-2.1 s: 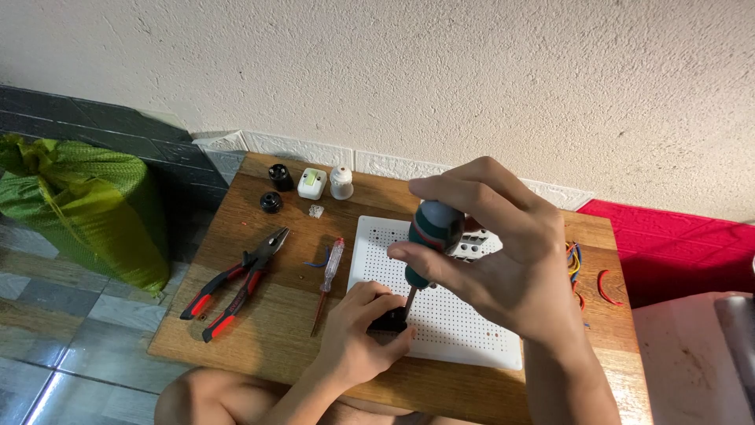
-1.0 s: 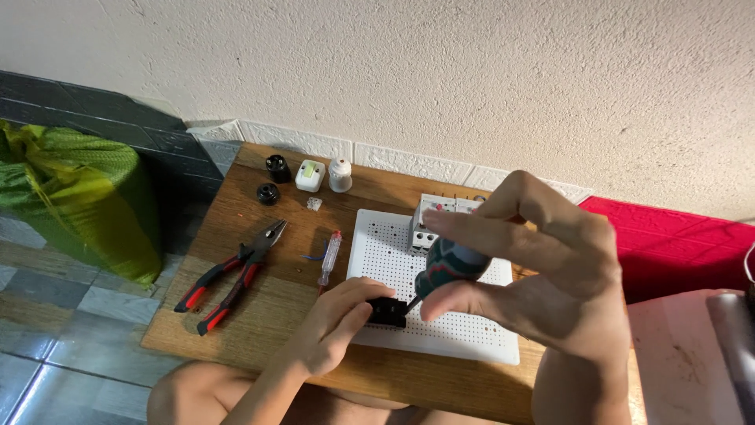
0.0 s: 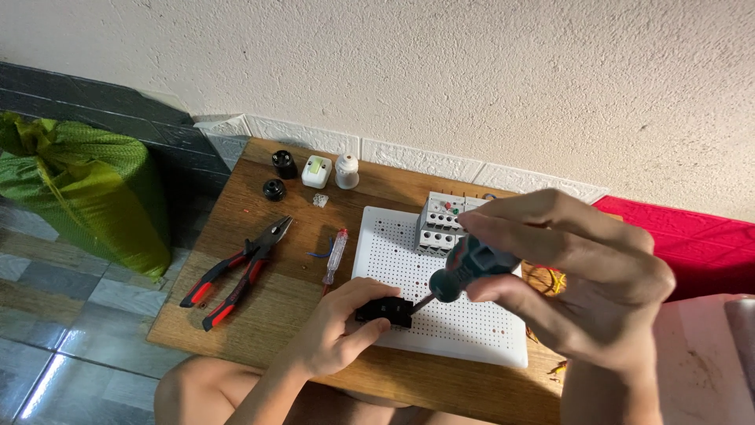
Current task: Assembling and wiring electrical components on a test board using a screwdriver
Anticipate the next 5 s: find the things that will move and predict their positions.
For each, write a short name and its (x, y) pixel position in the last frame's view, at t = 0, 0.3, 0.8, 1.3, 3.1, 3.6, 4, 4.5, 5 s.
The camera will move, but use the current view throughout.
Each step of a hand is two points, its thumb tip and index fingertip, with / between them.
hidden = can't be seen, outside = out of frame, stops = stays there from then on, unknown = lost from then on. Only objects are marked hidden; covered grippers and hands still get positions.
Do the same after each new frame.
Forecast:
green-handled screwdriver: (465, 267) (465, 268) (470, 274) (467, 269) (435, 288) (438, 286) (444, 288) (471, 283) (460, 276)
right hand: (466, 299)/(481, 228) (500, 269)/(455, 225) (487, 298)/(466, 226) (462, 298)/(477, 226) (456, 319)/(454, 263) (461, 308)/(454, 260) (481, 312)/(471, 258) (525, 281)/(491, 245) (470, 298)/(475, 240)

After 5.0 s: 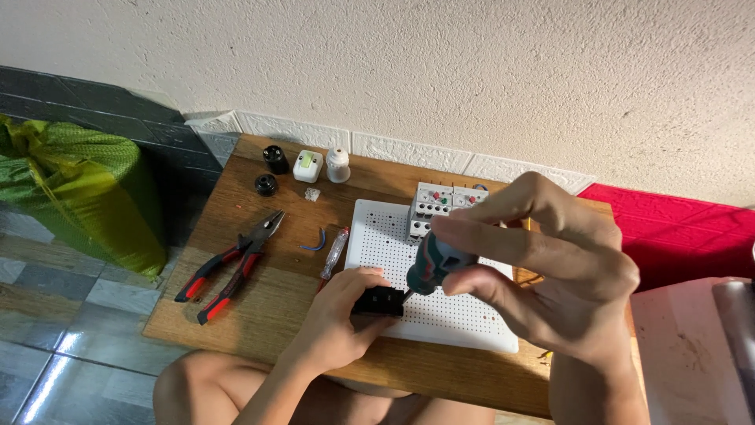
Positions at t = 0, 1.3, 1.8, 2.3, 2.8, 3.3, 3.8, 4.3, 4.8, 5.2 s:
left hand: (393, 318)/(388, 288) (378, 312)/(387, 283) stops
right hand: (446, 283)/(449, 227) (436, 297)/(449, 223) (428, 309)/(453, 229) (422, 307)/(444, 232) (429, 293)/(449, 225) (427, 303)/(438, 229) (433, 296)/(441, 230) (434, 295)/(441, 235) (442, 301)/(438, 249) (468, 291)/(437, 239)

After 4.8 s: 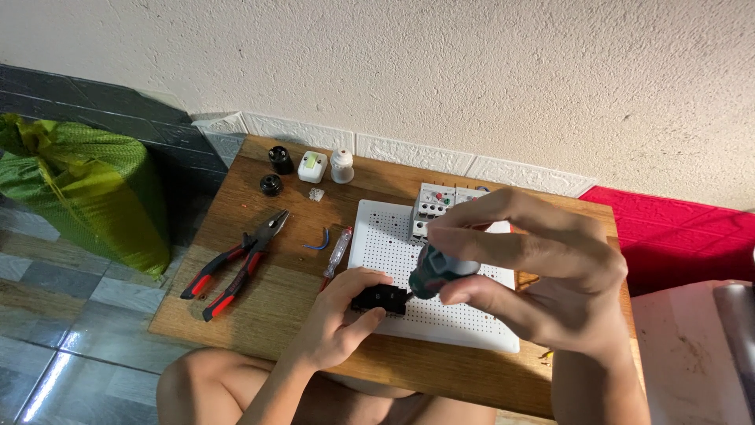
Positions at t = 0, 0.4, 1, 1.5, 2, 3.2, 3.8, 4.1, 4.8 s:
green-handled screwdriver: (438, 268) (439, 269) (437, 262) (433, 259) (436, 259) (439, 264) (440, 263) (439, 264) (440, 251)
right hand: (445, 294)/(442, 244) (470, 284)/(441, 233) (461, 273)/(444, 225) (458, 277)/(436, 224) (451, 273)/(433, 212) (433, 302)/(444, 226) (436, 303)/(445, 228) (447, 286)/(437, 236) (433, 271)/(438, 213)

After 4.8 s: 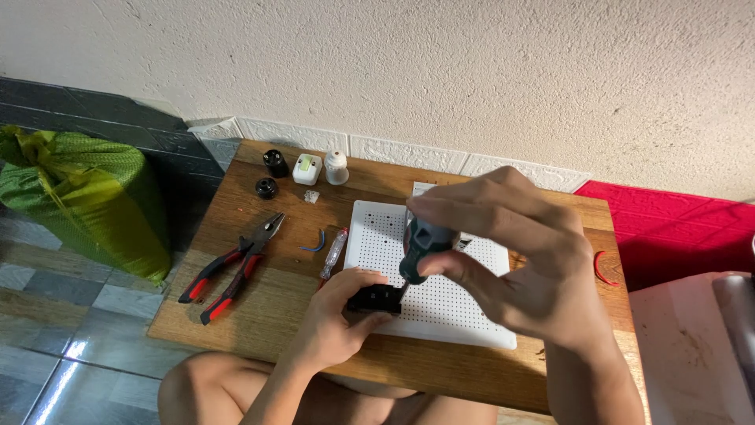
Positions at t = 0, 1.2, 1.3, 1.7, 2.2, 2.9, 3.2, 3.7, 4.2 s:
green-handled screwdriver: (422, 249) (421, 246) (420, 246) (428, 253) (422, 249) (430, 232) stops
left hand: (390, 315)/(383, 282) (393, 314)/(385, 283) (394, 315)/(387, 282) (382, 307)/(383, 282) (386, 305)/(386, 286) (354, 317)/(379, 284) (353, 316)/(381, 288) stops
right hand: (416, 269)/(420, 212) (400, 248)/(422, 206) (399, 251)/(418, 205) (426, 283)/(419, 218) (396, 268)/(410, 219) (418, 237)/(428, 184) (419, 233)/(427, 177) (421, 233)/(426, 177) (426, 226)/(430, 173)

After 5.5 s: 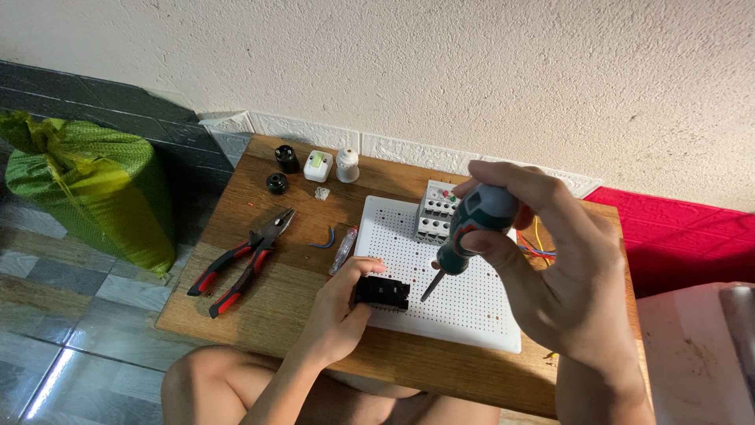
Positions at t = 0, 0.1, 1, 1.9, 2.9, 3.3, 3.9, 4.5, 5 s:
green-handled screwdriver: (470, 231) (484, 232) (551, 218) (569, 236) (712, 251) outside outside outside outside
left hand: (358, 309)/(384, 273) (356, 309)/(383, 274) (350, 310)/(375, 274) (366, 314)/(377, 270) (365, 295)/(364, 270) (310, 168)/(314, 157) (306, 178)/(326, 148) (269, 151)/(283, 128) (299, 177)/(320, 164)
right hand: (465, 228)/(480, 172) (480, 231)/(500, 171) (540, 219)/(571, 154) (540, 215)/(565, 155) (655, 196)/(680, 124) (686, 198)/(712, 117) (643, 152)/(666, 103) (662, 154)/(683, 101) (614, 152)/(621, 113)

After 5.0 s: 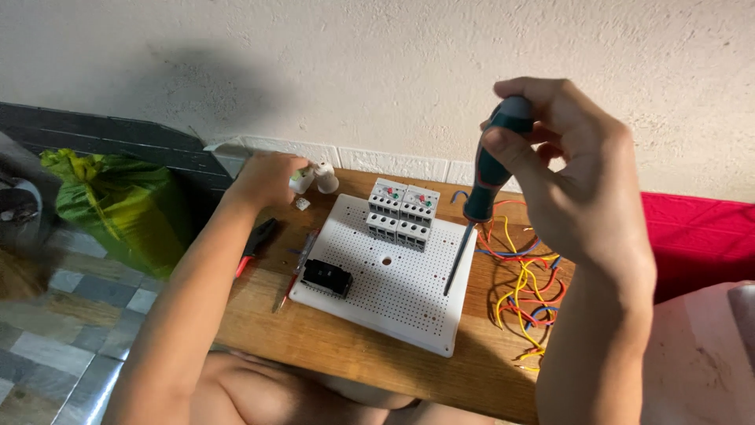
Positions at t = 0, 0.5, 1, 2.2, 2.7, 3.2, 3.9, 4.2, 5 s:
green-handled screwdriver: (490, 175) (463, 184) (446, 216) (437, 219) stops
white plug adapter: (302, 179) (283, 175) (418, 226) (458, 266) (449, 258) (445, 253) (440, 245) stops
short red wire: (571, 264) (571, 264) (571, 264) (585, 268) (578, 269) (546, 264) stops
left hand: (283, 189)/(303, 176) (284, 192)/(292, 161) (411, 254)/(434, 208) (449, 280)/(468, 255) (440, 270)/(460, 247) (434, 263)/(453, 240) (428, 255)/(447, 234) stops
right hand: (493, 132)/(497, 96) (474, 139)/(473, 127) (460, 195)/(463, 195) (600, 260)/(617, 251) (575, 266)/(594, 250) (572, 253)/(582, 246) (544, 304)/(539, 292) (541, 301)/(535, 291) (534, 315)/(527, 305)

